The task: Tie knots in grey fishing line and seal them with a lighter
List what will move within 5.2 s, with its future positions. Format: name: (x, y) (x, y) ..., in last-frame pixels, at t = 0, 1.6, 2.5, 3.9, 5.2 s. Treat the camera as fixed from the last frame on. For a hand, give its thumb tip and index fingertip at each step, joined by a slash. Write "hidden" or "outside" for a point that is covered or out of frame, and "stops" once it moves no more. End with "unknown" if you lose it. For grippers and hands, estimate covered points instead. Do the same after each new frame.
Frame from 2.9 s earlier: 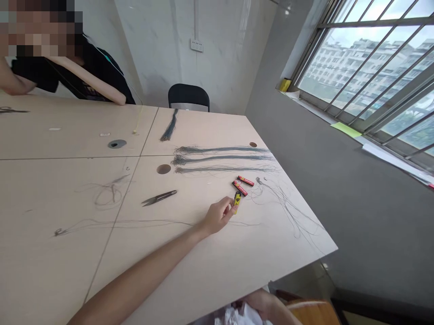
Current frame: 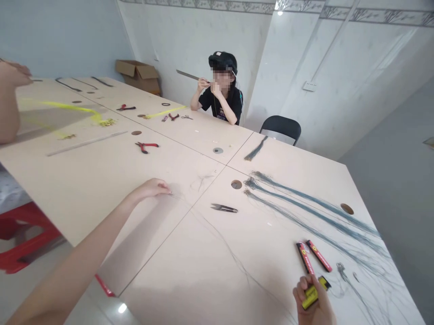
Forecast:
yellow and black lighter: (315, 292) (307, 291) (306, 291) (304, 290) (304, 244)
strand of grey fishing line: (232, 253) (229, 250) (229, 251) hidden (248, 261)
right hand: (311, 273)/(309, 284) (303, 270)/(301, 279) (302, 270)/(300, 279) (296, 271)/(298, 279) (281, 231)/(273, 224)

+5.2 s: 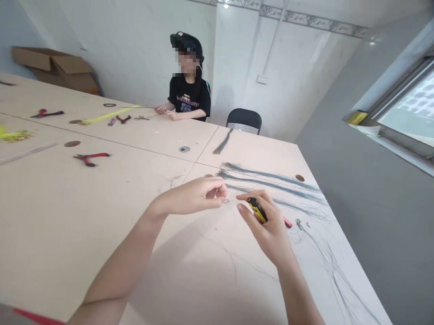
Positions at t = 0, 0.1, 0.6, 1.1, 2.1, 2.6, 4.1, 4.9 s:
yellow and black lighter: (258, 210) (258, 208) (262, 202) (279, 197) (289, 197) (290, 195) (323, 198) (277, 196)
strand of grey fishing line: (225, 242) (229, 241) (233, 237) (233, 240) (234, 246) (236, 247) (241, 257) (253, 242)
left hand: (223, 201)/(217, 202) (229, 201)/(223, 203) (240, 192)/(234, 196) (239, 179)/(235, 184) (253, 184)/(249, 194) (244, 177)/(239, 186) (236, 170)/(233, 176) (256, 179)/(253, 187)
right hand: (240, 205)/(235, 202) (240, 203)/(235, 200) (246, 197)/(246, 203) (264, 189)/(261, 195) (265, 185)/(261, 192) (271, 187)/(271, 194) (298, 183)/(298, 188) (258, 185)/(256, 191)

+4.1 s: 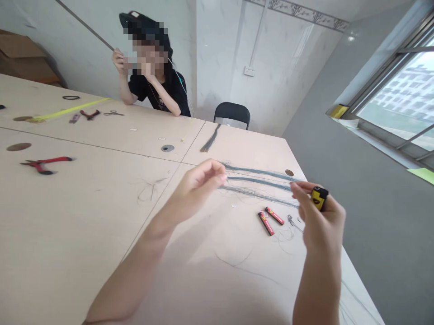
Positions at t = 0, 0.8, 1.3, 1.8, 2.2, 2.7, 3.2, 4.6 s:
yellow and black lighter: (318, 200) (271, 201) (269, 203) (284, 195) (267, 196) (259, 198) (271, 198) (279, 200)
strand of grey fishing line: (234, 264) (247, 244) (247, 243) (246, 241) (247, 242) stops
left hand: (224, 174)/(221, 182) (247, 184)/(243, 192) (249, 183)/(244, 193) (236, 175)/(239, 180) (242, 178)/(243, 173) (239, 174)/(240, 171) (219, 161)/(219, 158) (232, 192)/(240, 195)
right hand: (292, 184)/(291, 189) (249, 190)/(248, 195) (249, 192)/(248, 197) (261, 185)/(261, 191) (247, 189)/(247, 197) (240, 193)/(241, 199) (250, 195)/(250, 202) (255, 192)/(255, 201)

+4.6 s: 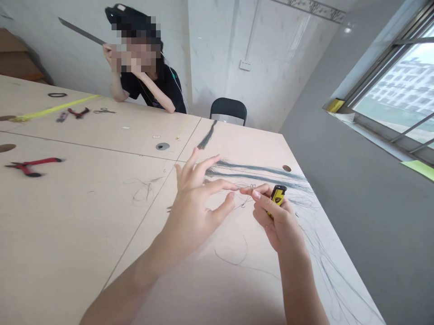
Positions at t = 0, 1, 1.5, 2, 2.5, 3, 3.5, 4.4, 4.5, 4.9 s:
yellow and black lighter: (277, 198) (288, 193) (323, 188) (397, 206) (431, 223) outside (335, 192) (268, 206) (267, 207) (268, 211)
strand of grey fishing line: (246, 244) (241, 252) (234, 192) (271, 187) (293, 182) (299, 176) (277, 232) (234, 227) (234, 227) (232, 233)
left hand: (229, 191)/(238, 193) (240, 186)/(239, 192) (231, 178)/(229, 184) (219, 169)/(217, 174) (213, 160)/(212, 165) (196, 149)/(194, 151) (221, 165)/(217, 170) (220, 171)/(219, 167) (219, 173)/(223, 168) (230, 197)/(240, 203)
right hand: (253, 190)/(252, 198) (266, 181)/(266, 186) (303, 171)/(304, 174) (360, 187)/(374, 192) (388, 204)/(407, 205) (397, 213)/(416, 213) (310, 188)/(312, 194) (240, 204)/(241, 209) (239, 205)/(242, 210) (238, 212)/(241, 217)

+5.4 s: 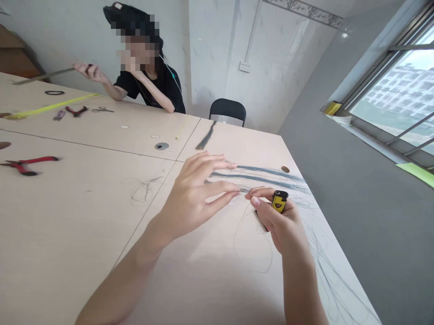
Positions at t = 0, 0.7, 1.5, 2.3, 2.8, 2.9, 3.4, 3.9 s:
yellow and black lighter: (278, 202) (277, 203) (269, 206) (268, 203) (277, 200) (276, 200) (273, 201) (270, 201)
strand of grey fishing line: (236, 233) (237, 229) (240, 225) (238, 226) (237, 226) (237, 225) (238, 223) (242, 225)
left hand: (233, 189)/(239, 194) (243, 189)/(248, 191) (240, 191)/(245, 193) (238, 190)/(240, 193) (249, 183)/(249, 185) (251, 185)/(250, 188) (246, 187)/(244, 190) (222, 172)/(220, 176)
right hand: (249, 198)/(251, 203) (250, 192)/(248, 197) (251, 193)/(251, 200) (248, 191)/(247, 197) (251, 188)/(248, 193) (252, 187)/(248, 192) (254, 189)/(250, 196) (258, 189)/(256, 194)

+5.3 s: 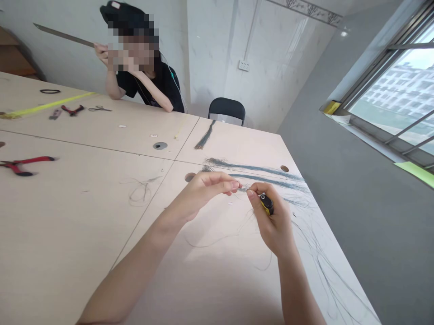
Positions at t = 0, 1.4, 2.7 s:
yellow and black lighter: (267, 204) (263, 206) (269, 194)
left hand: (238, 183)/(239, 189) (245, 183)/(243, 191) (248, 196)/(246, 200)
right hand: (250, 195)/(251, 200) (247, 194)/(244, 195) (248, 188)/(249, 198)

